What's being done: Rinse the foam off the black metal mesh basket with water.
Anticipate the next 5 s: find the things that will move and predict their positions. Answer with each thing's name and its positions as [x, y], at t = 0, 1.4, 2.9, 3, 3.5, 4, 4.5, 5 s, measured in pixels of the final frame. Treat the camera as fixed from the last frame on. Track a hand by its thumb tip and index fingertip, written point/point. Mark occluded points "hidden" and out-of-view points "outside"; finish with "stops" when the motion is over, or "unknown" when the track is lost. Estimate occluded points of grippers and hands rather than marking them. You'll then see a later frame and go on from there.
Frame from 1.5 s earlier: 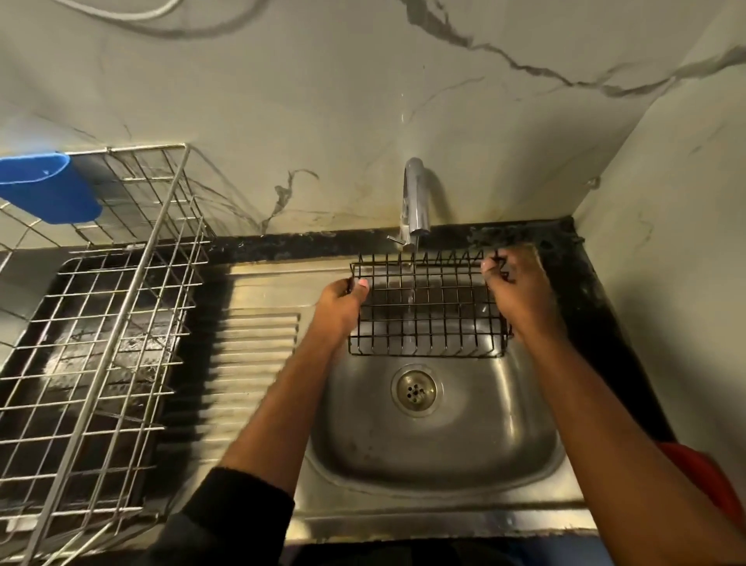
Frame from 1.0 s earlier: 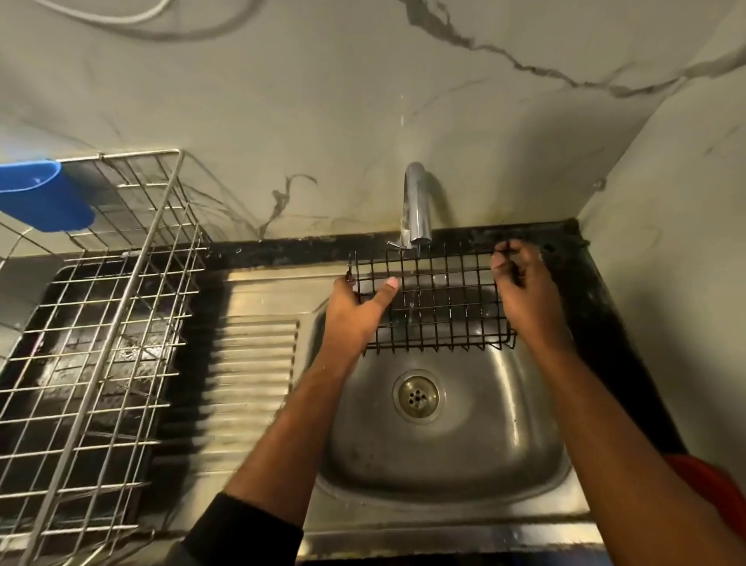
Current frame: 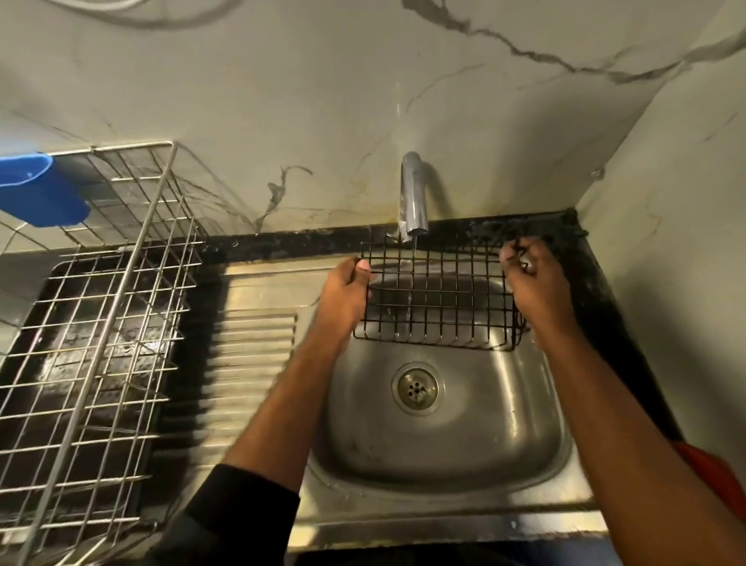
black wire mesh basket: [438, 295] [441, 294] [394, 300] [389, 303] [371, 325] [404, 341] [416, 329] [408, 308]
left hand: [367, 257]/[364, 256] [409, 267]/[363, 268] [357, 256]/[338, 278] [354, 257]/[334, 280] [346, 280]/[320, 299] [393, 274]/[387, 268] [395, 255]/[414, 254] [383, 199]/[379, 229]
right hand: [509, 245]/[510, 244] [500, 245]/[503, 242] [425, 294]/[430, 279] [418, 296]/[421, 275] [437, 282]/[431, 281] [431, 287]/[412, 297] [412, 327]/[431, 268] [399, 315]/[429, 261]

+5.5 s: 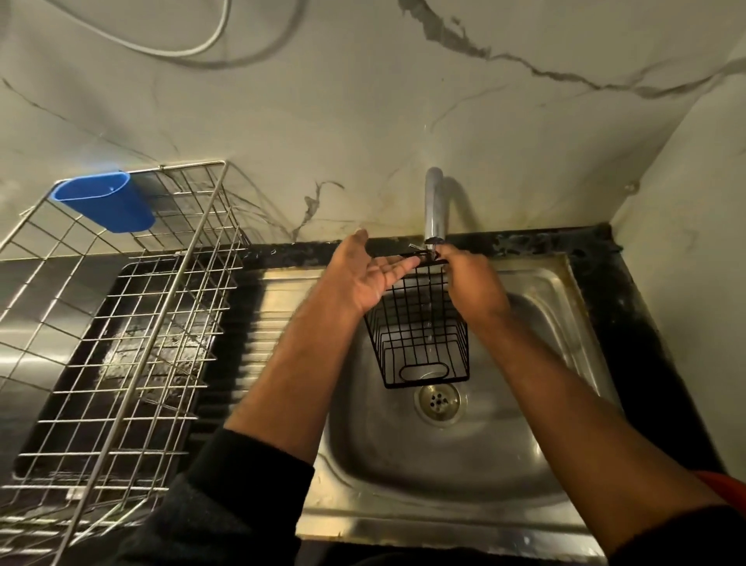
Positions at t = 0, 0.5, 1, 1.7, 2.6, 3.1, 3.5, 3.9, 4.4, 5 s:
black wire mesh basket: [417, 321] [425, 318] [414, 328] [411, 327] [398, 312] [377, 311] [360, 306] [377, 303] [394, 297] [359, 277]
left hand: [369, 232]/[374, 250] [389, 254]/[389, 254] [408, 269]/[397, 277] [392, 271]/[381, 286] [360, 290]/[358, 324] [318, 311]/[318, 347] [285, 317]/[299, 350] [302, 314]/[326, 332] [313, 303]/[336, 314] [289, 311]/[305, 315]
right hand: [451, 267]/[438, 243] [452, 265]/[436, 244] [417, 261]/[414, 248] [415, 281]/[411, 263] [378, 302]/[378, 252] [446, 271]/[442, 284] [440, 277]/[432, 269] [458, 279]/[449, 272] [477, 283]/[472, 268] [435, 272]/[433, 260]

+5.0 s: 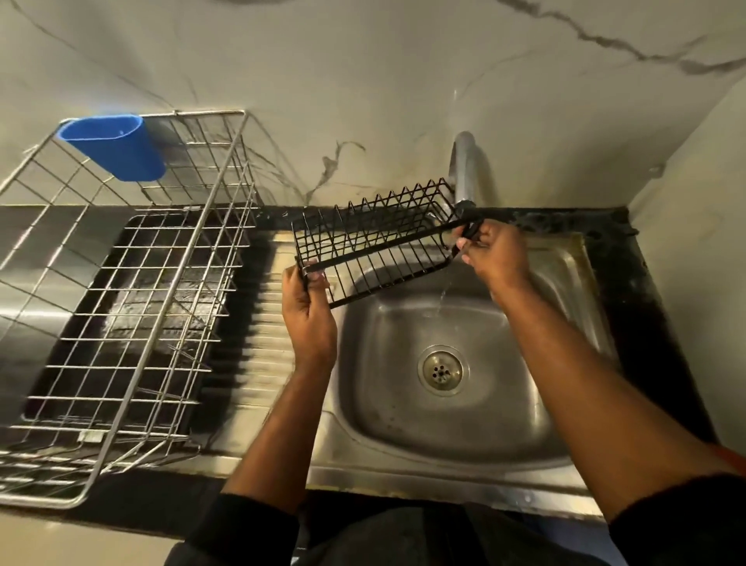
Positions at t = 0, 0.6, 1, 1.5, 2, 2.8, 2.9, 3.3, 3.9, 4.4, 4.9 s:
black wire mesh basket: [382, 239] [387, 242] [402, 243] [414, 241] [436, 225] [496, 224] [507, 228] [518, 288] [475, 297] [467, 297] [461, 292]
left hand: [313, 267]/[329, 272] [311, 263]/[329, 270] [330, 253]/[342, 258] [337, 248]/[357, 256] [358, 228]/[374, 245] [417, 231]/[416, 236] [423, 234]/[422, 243] [427, 254]/[438, 266] [415, 296]/[411, 288] [392, 311]/[393, 304] [362, 269]/[377, 283]
right hand: [457, 240]/[455, 228] [470, 233]/[469, 219] [481, 230]/[482, 224] [493, 232]/[494, 222] [520, 227]/[521, 214] [592, 229]/[597, 227] [603, 230]/[608, 229] [628, 238]/[625, 247] [546, 242]/[544, 224] [540, 236]/[534, 220] [523, 251]/[530, 238]

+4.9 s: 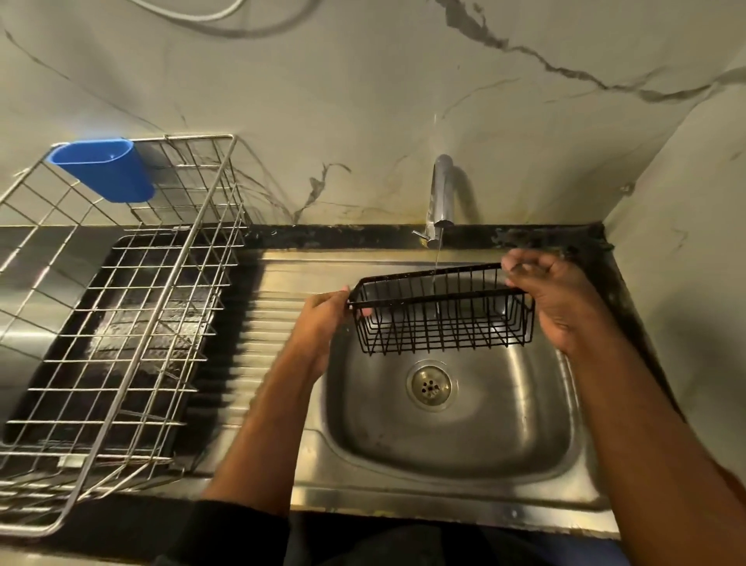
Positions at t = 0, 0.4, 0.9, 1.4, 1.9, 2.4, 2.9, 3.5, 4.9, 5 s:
black wire mesh basket: [443, 308] [459, 313] [466, 300] [497, 294] [441, 294] [395, 292] [371, 292] [389, 296] [478, 270] [485, 266]
left hand: [347, 287]/[362, 300] [365, 281]/[382, 307] [367, 272]/[390, 294] [398, 269]/[417, 285] [336, 265]/[353, 285] [285, 256]/[303, 294] [259, 249]/[274, 280] [277, 250]/[293, 290] [405, 332]/[400, 299] [420, 328]/[410, 291]
right hand: [500, 268]/[507, 255] [511, 287]/[519, 277] [534, 253]/[535, 247] [588, 247]/[580, 236] [525, 249]/[513, 237] [476, 245]/[463, 238] [455, 249]/[440, 243] [476, 248]/[464, 240] [534, 306]/[554, 255] [561, 280]/[599, 244]

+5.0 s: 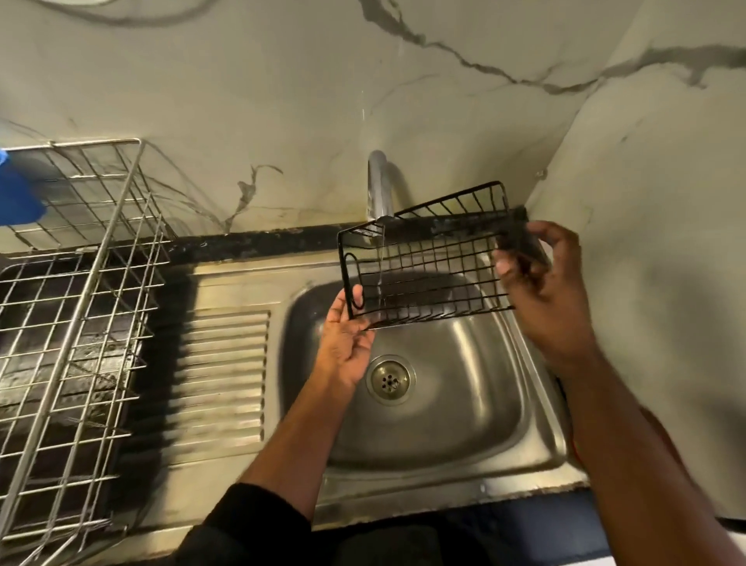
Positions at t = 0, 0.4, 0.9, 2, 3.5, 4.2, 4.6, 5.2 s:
black wire mesh basket: [429, 257] [454, 267] [464, 295] [318, 282] [414, 331] [404, 335] [400, 313] [408, 315]
left hand: [373, 325]/[359, 290] [394, 284]/[392, 266] [388, 253]/[397, 260] [259, 266]/[266, 309] [310, 311]/[328, 321] [256, 294]/[308, 311] [316, 318]/[316, 326] [343, 377]/[325, 357]
right hand: [499, 263]/[527, 226] [543, 241]/[517, 274] [555, 304]/[544, 318] [396, 244]/[362, 253] [511, 281]/[489, 292] [544, 265]/[483, 284] [509, 266]/[478, 274] [458, 322]/[472, 311]

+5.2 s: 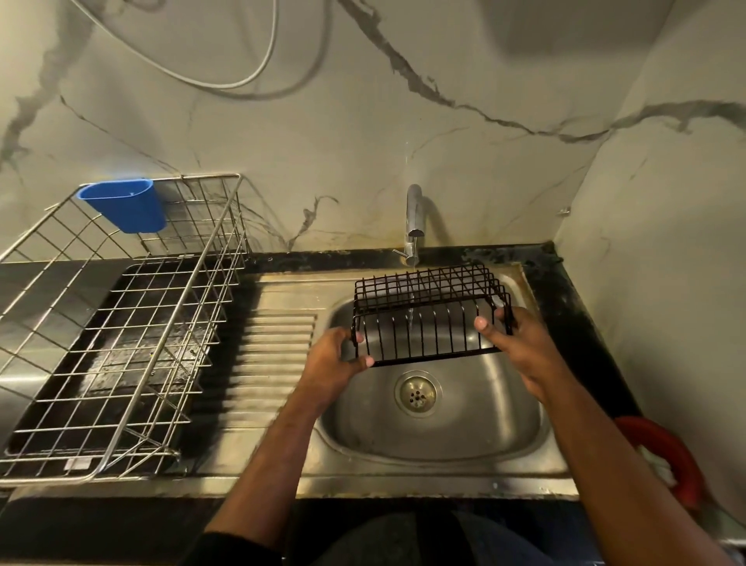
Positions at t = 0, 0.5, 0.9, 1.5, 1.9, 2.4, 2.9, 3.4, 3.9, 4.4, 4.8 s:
black wire mesh basket: [431, 313] [426, 303] [425, 305] [403, 314] [390, 319] [385, 324] [383, 326] [388, 326] [387, 324] [388, 331] [393, 340]
left hand: [373, 362]/[359, 343] [371, 352]/[358, 324] [383, 328]/[367, 321] [354, 328]/[344, 327] [300, 310]/[330, 327] [312, 308]/[317, 323] [324, 311]/[333, 327] [332, 312]/[341, 326] [336, 310]/[345, 326] [310, 313]/[326, 329] [290, 332]/[324, 336]
right hand: [474, 319]/[489, 314] [515, 283]/[497, 287] [493, 294]/[483, 306] [470, 304]/[462, 309] [460, 316]/[453, 314] [453, 305]/[446, 316] [426, 252]/[424, 247] [407, 240]/[400, 244] [447, 280]/[440, 290] [467, 302]/[445, 321] [463, 315]/[454, 324]

